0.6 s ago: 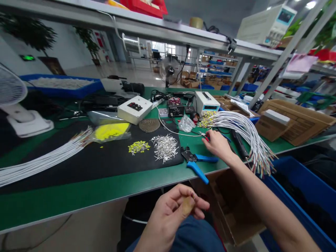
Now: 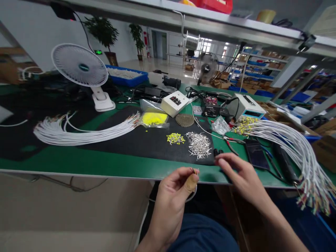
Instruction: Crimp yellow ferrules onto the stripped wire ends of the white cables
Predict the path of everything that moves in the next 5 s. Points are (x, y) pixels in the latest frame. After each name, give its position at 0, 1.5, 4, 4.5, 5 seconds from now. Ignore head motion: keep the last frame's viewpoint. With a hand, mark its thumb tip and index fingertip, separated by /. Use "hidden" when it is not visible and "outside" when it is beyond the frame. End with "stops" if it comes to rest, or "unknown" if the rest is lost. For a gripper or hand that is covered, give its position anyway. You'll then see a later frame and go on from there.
single white cable: (191, 197) (155, 166) hidden hidden (159, 159)
left hand: (198, 179)/(196, 176) (133, 154)/(139, 148) unknown
right hand: (219, 161)/(217, 160) (212, 177)/(210, 170) unknown

